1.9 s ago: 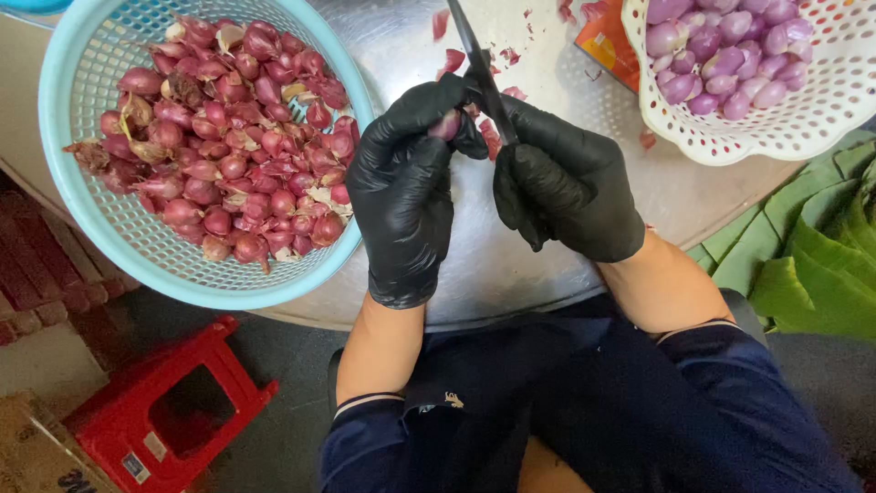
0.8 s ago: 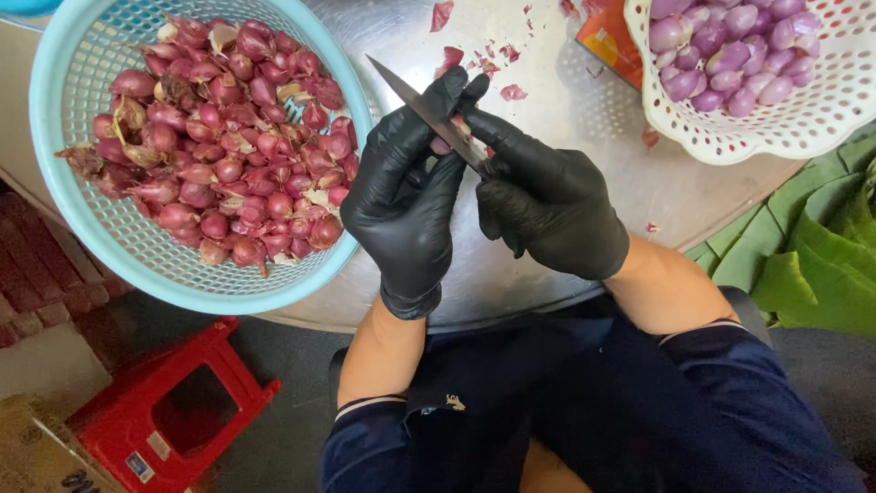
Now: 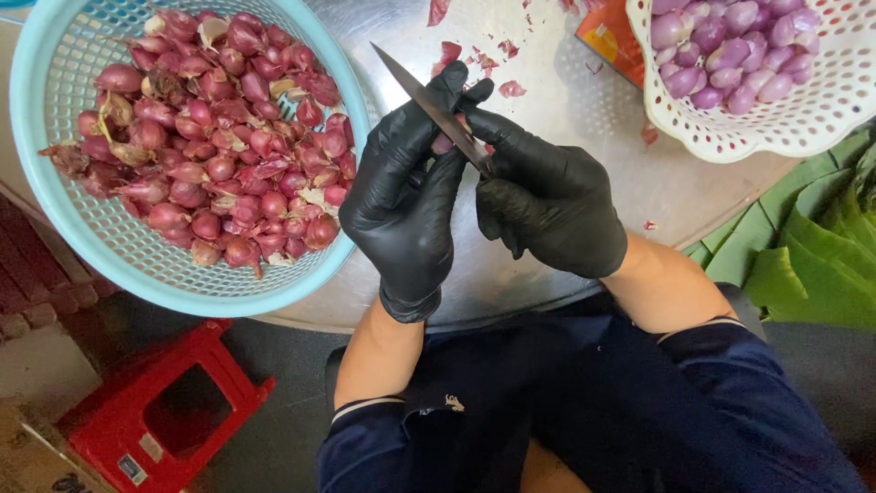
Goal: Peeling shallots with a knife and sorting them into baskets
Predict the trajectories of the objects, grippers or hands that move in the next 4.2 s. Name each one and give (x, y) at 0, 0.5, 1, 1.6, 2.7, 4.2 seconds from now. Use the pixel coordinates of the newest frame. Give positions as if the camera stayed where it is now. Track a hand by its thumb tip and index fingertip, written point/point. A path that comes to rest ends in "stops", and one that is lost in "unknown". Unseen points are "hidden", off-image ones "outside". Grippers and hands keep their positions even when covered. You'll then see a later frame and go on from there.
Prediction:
kitchen knife: (453, 130) (467, 101) (495, 88) (619, 87) (461, 138) (494, 102)
shallot: (445, 140) (446, 125) (452, 121) (442, 119) (445, 135) (457, 134)
left hand: (459, 144)/(448, 107) (443, 144)/(428, 92) (439, 140)/(441, 79) (437, 120)/(441, 77) (455, 145)/(436, 117) (447, 146)/(439, 95)
right hand: (485, 186)/(477, 115) (503, 172)/(483, 115) (517, 153)/(501, 93) (585, 179)/(555, 147) (503, 190)/(473, 101) (525, 168)/(483, 113)

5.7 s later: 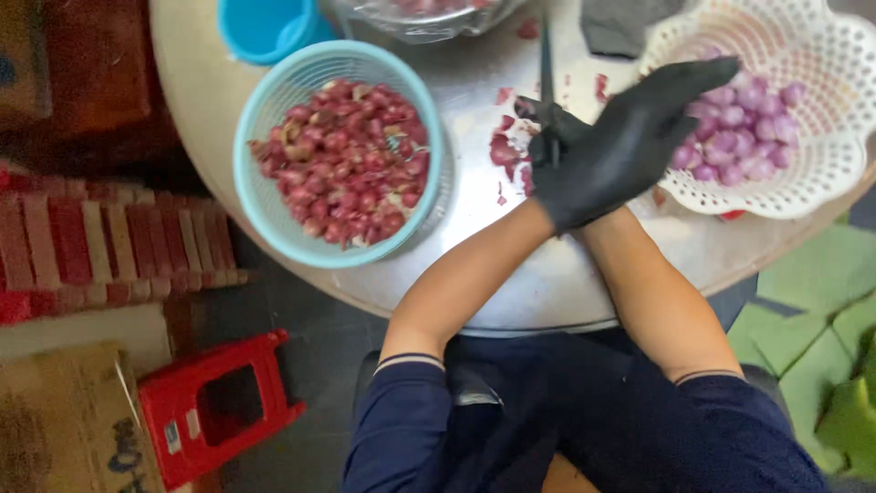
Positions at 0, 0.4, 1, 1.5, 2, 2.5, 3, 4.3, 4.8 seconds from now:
kitchen knife: (547, 107) (559, 107) (550, 115) (546, 125) (545, 122) (542, 123) (541, 122) (540, 109) (502, 136)
left hand: (694, 121)/(728, 72) (524, 122)/(531, 94) (372, 170)/(372, 158) (318, 176)/(324, 152) (339, 162)/(360, 137) (331, 152)/(339, 155) (325, 150)/(335, 138) (503, 136)/(502, 104) (504, 148)/(496, 127)
right hand: (561, 101)/(557, 79) (569, 105)/(549, 142) (558, 112)/(530, 113) (552, 116)/(519, 106) (553, 119)/(520, 105) (544, 127)/(510, 112) (544, 126)/(510, 114) (548, 141)/(538, 109) (517, 164)/(513, 129)

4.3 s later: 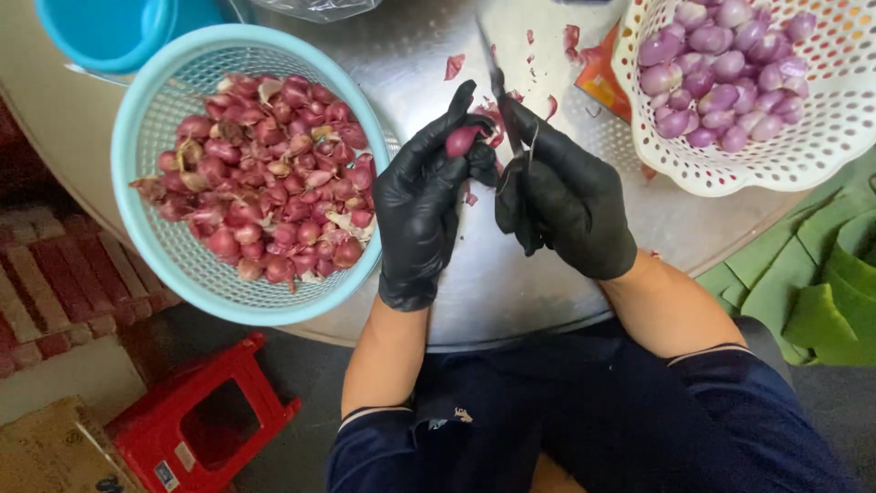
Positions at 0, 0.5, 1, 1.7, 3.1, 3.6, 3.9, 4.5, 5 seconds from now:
kitchen knife: (508, 116) (462, 150) (482, 146) (480, 162) (462, 176) (474, 174) (473, 158) (469, 167) (481, 154)
shallot: (461, 141) (460, 161) (477, 174) (467, 171) (475, 179) (480, 179) (468, 171) (464, 179) (462, 176)
left hand: (464, 154)/(455, 107) (467, 168)/(452, 139) (486, 179)/(471, 161) (474, 171)/(454, 147) (471, 180)/(470, 162) (479, 184)/(468, 163) (461, 181)/(452, 148) (466, 186)/(463, 158) (455, 182)/(454, 150)
right hand: (525, 165)/(504, 112) (488, 188)/(474, 139) (500, 181)/(496, 154) (509, 211)/(490, 173) (489, 210)/(474, 164) (488, 212)/(495, 171) (498, 208)/(484, 161) (489, 206)/(480, 170) (504, 197)/(484, 171)

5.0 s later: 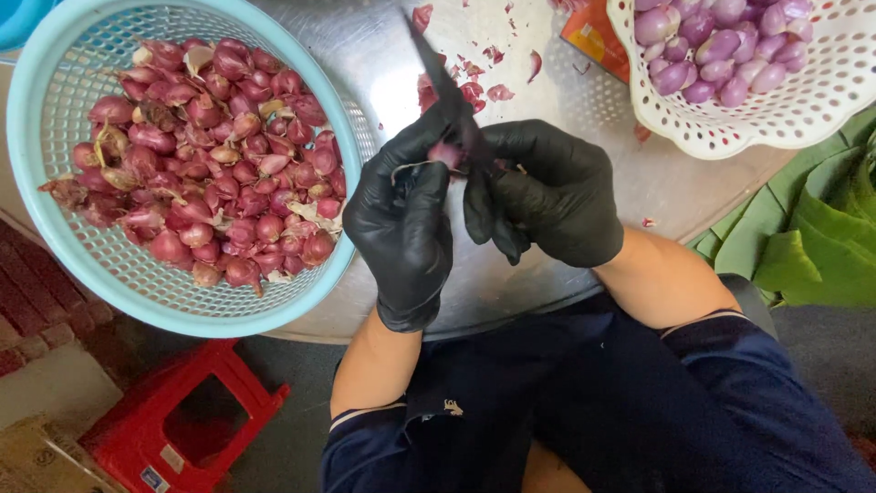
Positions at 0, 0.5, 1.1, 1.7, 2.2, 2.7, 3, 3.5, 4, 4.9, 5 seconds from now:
kitchen knife: (465, 126) (478, 119) (465, 122) (443, 151) (478, 113) (439, 168) (438, 138) (439, 163) (436, 152) (508, 137) (507, 141)
left hand: (437, 162)/(433, 123) (449, 162)/(418, 114) (443, 165)/(413, 129) (446, 167)/(427, 123) (434, 159)/(419, 112) (440, 163)/(419, 118) (429, 169)/(413, 125) (435, 171)/(414, 136) (443, 169)/(429, 157) (450, 178)/(445, 143) (454, 174)/(450, 137)
right hand: (495, 178)/(469, 146) (516, 181)/(484, 100) (492, 176)/(470, 120) (489, 198)/(453, 133) (513, 175)/(489, 91) (479, 204)/(446, 131) (486, 189)/(455, 131) (488, 210)/(451, 126) (473, 199)/(452, 135) (518, 190)/(479, 142) (521, 196)/(482, 142)

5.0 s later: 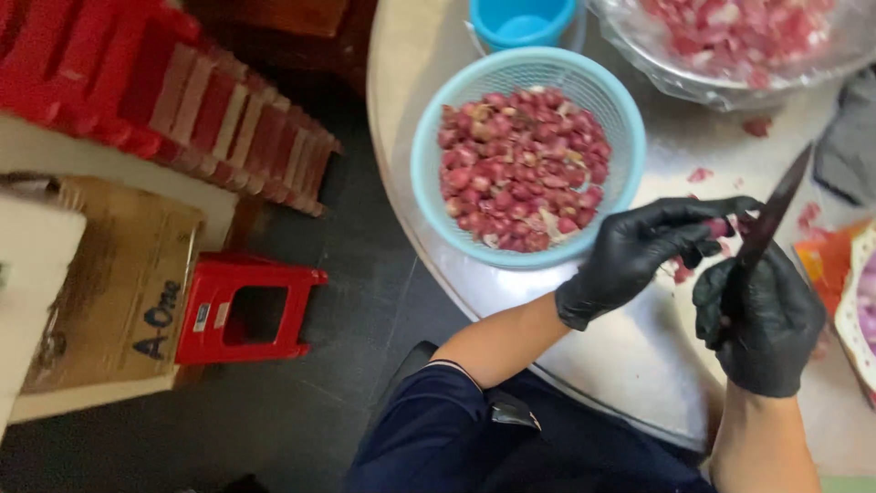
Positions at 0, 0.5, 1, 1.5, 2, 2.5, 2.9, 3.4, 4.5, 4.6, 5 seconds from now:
kitchen knife: (760, 237) (746, 230) (739, 224) (724, 218) (744, 220) (729, 214) (726, 222) (699, 225) (693, 228) (691, 227) (732, 223)
shallot: (716, 227) (723, 228) (703, 224) (711, 234) (720, 238) (714, 236) (699, 222) (702, 222) (694, 224) stops
left hand: (706, 234)/(719, 215) (713, 239)/(729, 215) (701, 230)/(703, 209) (702, 231)/(704, 210) (710, 240)/(711, 212) (711, 240)/(714, 214) (705, 219)/(705, 187) (716, 215)/(704, 202) (713, 218)/(694, 208) (711, 222)/(697, 209) (697, 227)/(697, 205)
right hand: (752, 268)/(730, 233) (739, 263)/(729, 226) (730, 275)/(743, 230) (719, 266)/(718, 228) (733, 263)/(734, 227) (725, 262)/(731, 225) (733, 268)/(730, 225) (718, 265)/(714, 221) (695, 268)/(710, 232) (697, 270)/(710, 236) (724, 265)/(723, 232)

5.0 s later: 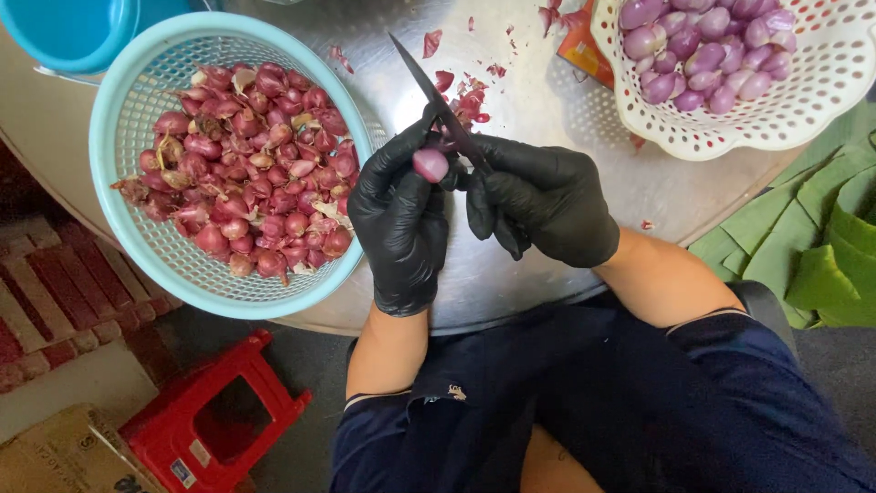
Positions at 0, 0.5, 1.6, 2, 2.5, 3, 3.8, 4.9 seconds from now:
kitchen knife: (457, 131) (455, 123) (471, 107) (478, 105) (480, 106) (435, 167) (434, 143) (470, 115)
right hand: (481, 182)/(458, 146) (483, 174)/(462, 136) (492, 153)/(472, 119) (493, 148)/(471, 116) (497, 147)/(478, 111) (474, 202)/(452, 126) (476, 189)/(453, 143) (490, 160)/(469, 113)

